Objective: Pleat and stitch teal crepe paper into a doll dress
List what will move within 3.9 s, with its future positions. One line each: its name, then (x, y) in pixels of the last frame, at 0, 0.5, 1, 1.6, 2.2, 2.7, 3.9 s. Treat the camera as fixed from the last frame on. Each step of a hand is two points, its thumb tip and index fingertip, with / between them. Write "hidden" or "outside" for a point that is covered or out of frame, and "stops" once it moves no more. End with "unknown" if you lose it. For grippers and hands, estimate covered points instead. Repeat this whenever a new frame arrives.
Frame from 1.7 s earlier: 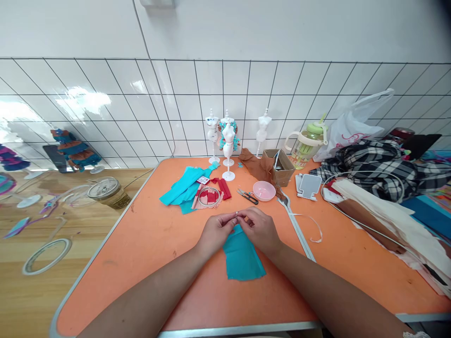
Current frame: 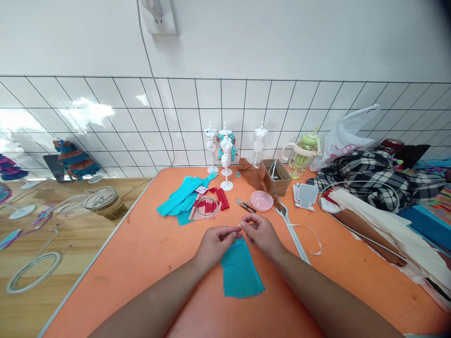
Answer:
left hand: (238, 233)/(241, 230) (235, 235)/(240, 236) (240, 241)/(243, 245) (241, 241)/(245, 244) (239, 234)/(243, 228) (236, 232)/(240, 232) (242, 243)/(242, 232)
right hand: (241, 224)/(243, 226) (238, 232)/(238, 233) (253, 214)/(255, 216) (241, 242)/(234, 234) (287, 174)/(276, 160) (249, 214)/(242, 210) (251, 221)/(246, 219)

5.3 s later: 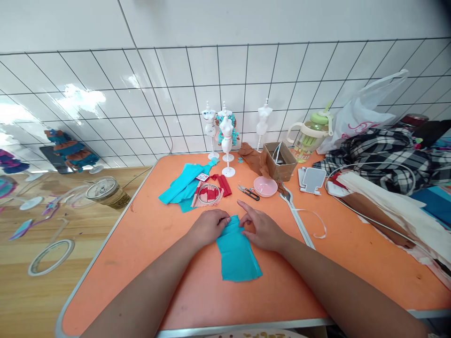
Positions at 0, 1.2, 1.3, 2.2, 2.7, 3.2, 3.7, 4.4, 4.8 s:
left hand: (230, 219)/(230, 223) (238, 233)/(236, 233) (238, 233)/(236, 232) (238, 231)/(237, 232) stops
right hand: (246, 232)/(239, 202) (248, 227)/(244, 221) (248, 228)/(245, 224) (247, 230)/(244, 230) (246, 229)/(245, 230) (245, 230)/(242, 231) (246, 229)/(243, 231) (247, 229)/(245, 231) (248, 228)/(245, 228)

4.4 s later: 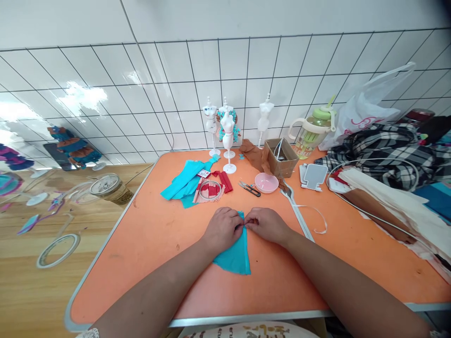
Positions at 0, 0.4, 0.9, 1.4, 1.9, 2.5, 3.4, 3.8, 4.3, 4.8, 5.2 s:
teal crepe paper piece: (235, 250) (234, 247) (234, 250) (236, 249) (236, 248) (233, 246) (232, 242) (232, 239) (233, 244) stops
left hand: (242, 226)/(242, 227) (241, 225)/(240, 226) (242, 226)/(241, 226) (242, 225)/(242, 226) (242, 225)/(242, 226) (237, 223)/(236, 223) (230, 223)/(224, 217) (229, 217)/(224, 213) (241, 222)/(240, 220) stops
right hand: (248, 224)/(246, 227) (249, 224)/(246, 223) (248, 225)/(246, 227) (248, 223)/(246, 225) (249, 223)/(244, 221) (249, 222)/(248, 226) (245, 224)/(250, 223) (250, 208)/(252, 214) (256, 215)/(246, 200) (250, 220)/(244, 221) (246, 218)/(243, 219)

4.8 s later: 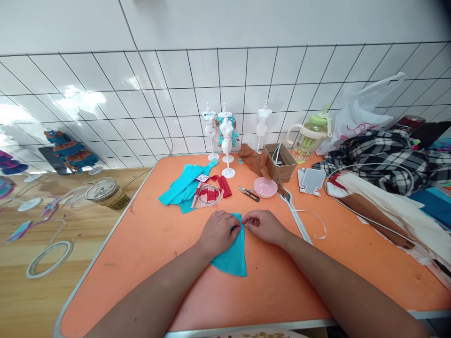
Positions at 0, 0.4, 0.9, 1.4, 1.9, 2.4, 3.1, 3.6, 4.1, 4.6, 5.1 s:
teal crepe paper piece: (233, 251) (233, 250) (232, 251) (232, 251) (234, 248) (233, 248) (232, 245) (230, 241) (230, 239) (234, 230) (238, 224)
left hand: (240, 227)/(240, 229) (240, 227)/(239, 228) (240, 227)/(241, 228) (239, 228)/(242, 228) (239, 227)/(240, 227) (236, 226)/(236, 227) (233, 223)/(231, 224) (228, 221)/(227, 216) (228, 220)/(227, 215) (231, 219)/(231, 215) (236, 226)/(235, 220)
right hand: (249, 225)/(244, 226) (245, 223)/(242, 224) (246, 227)/(243, 230) (245, 228)/(243, 227) (245, 227)/(244, 228) (244, 225)/(242, 224) (244, 222)/(244, 223) (241, 221)/(245, 221) (241, 216)/(243, 213) (240, 213)/(237, 207) (250, 223)/(250, 218)

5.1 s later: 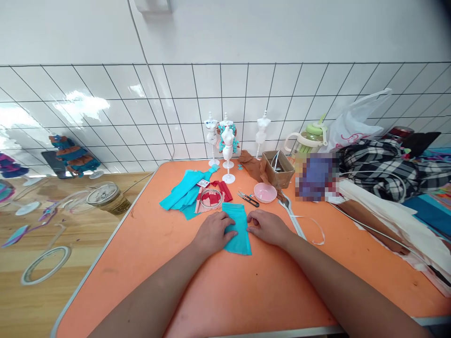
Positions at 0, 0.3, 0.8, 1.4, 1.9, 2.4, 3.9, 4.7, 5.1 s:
teal crepe paper piece: (238, 230) (237, 231) (236, 232) (236, 232) (236, 229) (237, 225) (247, 239) stops
long thin white tape strip: (319, 224) (319, 224) (319, 224) (319, 224) (319, 224) (319, 224) (302, 238) (260, 236) (253, 231)
left hand: (237, 232)/(235, 225) (231, 223)/(232, 224) (230, 224)/(230, 223) (228, 222)/(228, 224) (227, 220)/(225, 220) (248, 246)/(247, 225) (243, 239)/(246, 234) (248, 238)/(248, 242) (245, 236)/(246, 242)
right hand: (250, 229)/(250, 224) (249, 223)/(248, 222) (249, 222)/(246, 220) (249, 222)/(250, 225) (249, 223)/(252, 222) (249, 225)/(251, 222) (295, 210)/(302, 219) (251, 236)/(250, 241) (251, 233)/(247, 229)

